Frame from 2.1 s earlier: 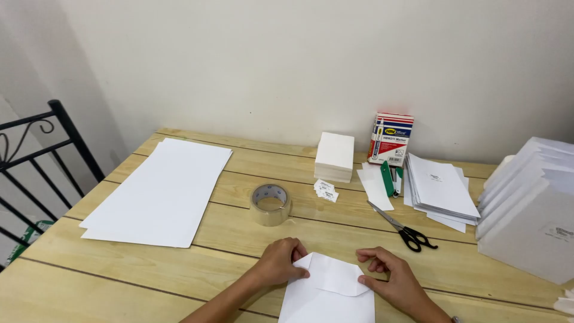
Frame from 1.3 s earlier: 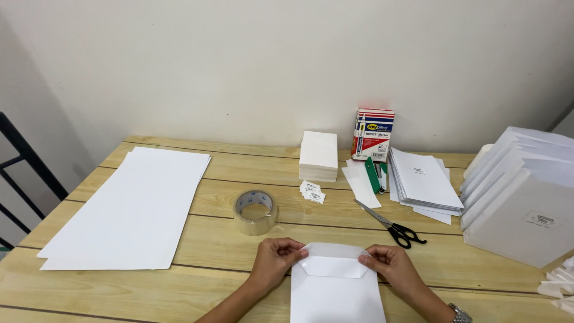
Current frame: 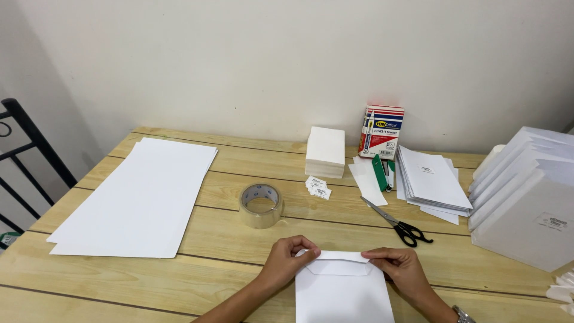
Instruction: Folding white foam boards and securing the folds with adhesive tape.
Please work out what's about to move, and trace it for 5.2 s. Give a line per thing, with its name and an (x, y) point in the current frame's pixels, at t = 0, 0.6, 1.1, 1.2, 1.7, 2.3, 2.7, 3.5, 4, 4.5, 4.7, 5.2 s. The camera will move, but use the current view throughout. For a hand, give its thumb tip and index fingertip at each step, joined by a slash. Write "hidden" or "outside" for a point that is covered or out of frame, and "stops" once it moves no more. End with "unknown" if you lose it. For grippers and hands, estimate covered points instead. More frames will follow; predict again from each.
white folded paper bag: (343, 293) (339, 293) (342, 298) (343, 299) (343, 301) (340, 302) (339, 301) (337, 307) (337, 310) (341, 313) stops
left hand: (320, 251)/(317, 254) (322, 255)/(321, 258) (324, 254)/(324, 260) (326, 257)/(325, 261) (330, 266)/(328, 258) (325, 261)/(327, 257) (319, 257)/(327, 256) (334, 271)/(331, 262) (336, 275)/(334, 280) (339, 279)/(334, 285) stops
right hand: (370, 260)/(364, 254) (361, 260)/(352, 257) (354, 265)/(349, 261) (354, 266)/(349, 262) (355, 264)/(349, 262) (353, 266)/(349, 261) (353, 268)/(349, 261) (349, 268)/(345, 271) (351, 268)/(346, 270) (348, 267)/(346, 275) (347, 269)/(344, 277) (348, 269)/(349, 282)

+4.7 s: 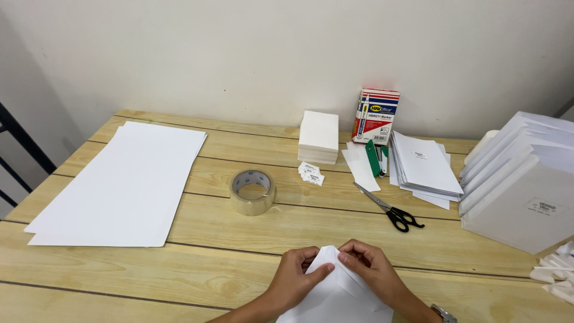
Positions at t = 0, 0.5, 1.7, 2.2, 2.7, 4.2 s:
left hand: (333, 265)/(326, 272) (334, 266)/(326, 272) (331, 258)/(327, 263) (305, 231)/(306, 237) (312, 239)/(310, 240) (315, 247)/(315, 238)
right hand: (340, 255)/(338, 263) (341, 254)/(342, 266) (332, 268)/(330, 274) (343, 255)/(338, 249) (354, 244)/(347, 240) (361, 245)/(349, 243)

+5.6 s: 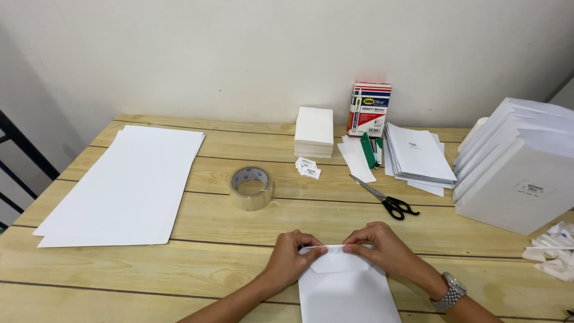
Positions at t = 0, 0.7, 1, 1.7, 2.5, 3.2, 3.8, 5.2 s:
white folded paper bag: (345, 289) (323, 276) (321, 272) (332, 266) (341, 278) (326, 296) (314, 304) (316, 281)
left hand: (326, 249)/(326, 249) (307, 225)/(304, 233) (306, 223)/(305, 228) (300, 220)/(304, 217) (317, 238)/(317, 241) (330, 247)/(313, 259) (332, 251)/(323, 266) (305, 223)/(301, 235)
right hand: (342, 249)/(340, 251) (357, 234)/(356, 239) (359, 225)/(353, 221) (362, 220)/(356, 226) (344, 242)/(342, 230) (336, 247)/(336, 255) (335, 268)/(338, 277) (346, 243)/(345, 248)

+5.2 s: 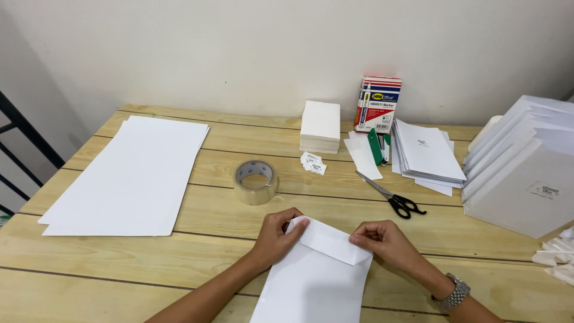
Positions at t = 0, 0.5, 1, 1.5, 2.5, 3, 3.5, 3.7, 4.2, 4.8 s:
white folded paper bag: (317, 277) (330, 274) (344, 268) (351, 278) (348, 270) (340, 282) (345, 288) (343, 285) (348, 286) (345, 291)
left hand: (308, 219)/(304, 231) (310, 221)/(302, 228) (309, 219)/(308, 229) (323, 231)/(319, 245) (314, 223)/(314, 235) (320, 236)/(320, 244) (330, 245)/(326, 256) (327, 243)/(328, 250) (328, 243)/(327, 255) (330, 251)/(334, 254)
right hand: (349, 240)/(348, 246) (355, 230)/(358, 238) (380, 204)/(365, 207) (343, 247)/(331, 246) (347, 240)/(342, 232) (335, 254)/(333, 241) (334, 252)/(337, 252) (337, 248)/(340, 251) (340, 247)/(345, 252) (338, 254)/(339, 256)

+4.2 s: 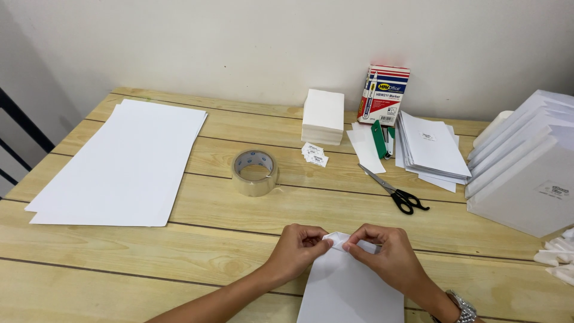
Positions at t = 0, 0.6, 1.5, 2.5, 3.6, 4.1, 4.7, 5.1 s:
white folded paper bag: (352, 285) (348, 290) (339, 291) (335, 291) (332, 264) (339, 265) (367, 269) (382, 272)
left hand: (332, 241)/(331, 253) (334, 248)/(337, 251) (341, 250)/(333, 256) (341, 253)/(321, 262) (311, 215)/(304, 231) (311, 218)/(298, 235) (319, 237)/(315, 234) (334, 271)/(330, 238)
right hand: (344, 244)/(349, 250) (342, 252)/(343, 253) (345, 247)/(348, 255) (345, 250)/(347, 257) (363, 224)/(361, 223) (366, 221)/(368, 220) (364, 222)/(370, 224) (364, 224)/(371, 226)

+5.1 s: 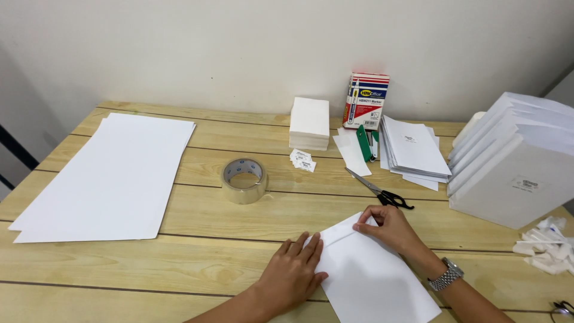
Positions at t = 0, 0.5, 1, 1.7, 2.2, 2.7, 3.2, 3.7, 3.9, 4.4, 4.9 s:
white folded paper bag: (372, 273) (372, 273) (369, 272) (345, 284) (332, 281) (333, 281) (334, 281) (373, 290) (374, 293) (361, 294) (360, 290)
left hand: (326, 275)/(320, 242) (320, 279)/(320, 243) (318, 281)/(321, 243) (307, 249)/(311, 229) (298, 230)/(297, 220) (300, 229)/(298, 222) (298, 230)/(299, 224) (294, 249)/(315, 241) (302, 264)/(315, 259) (288, 280)/(308, 265) (287, 281)/(308, 266)
right hand: (353, 226)/(360, 229) (320, 283)/(315, 237) (352, 265)/(352, 223) (362, 241)/(363, 241) (373, 223)/(361, 235) (362, 234)/(370, 251) (368, 229)/(371, 247) (377, 225)/(372, 237) (373, 229)/(370, 222) (321, 255)/(325, 255) (319, 256)/(326, 254)

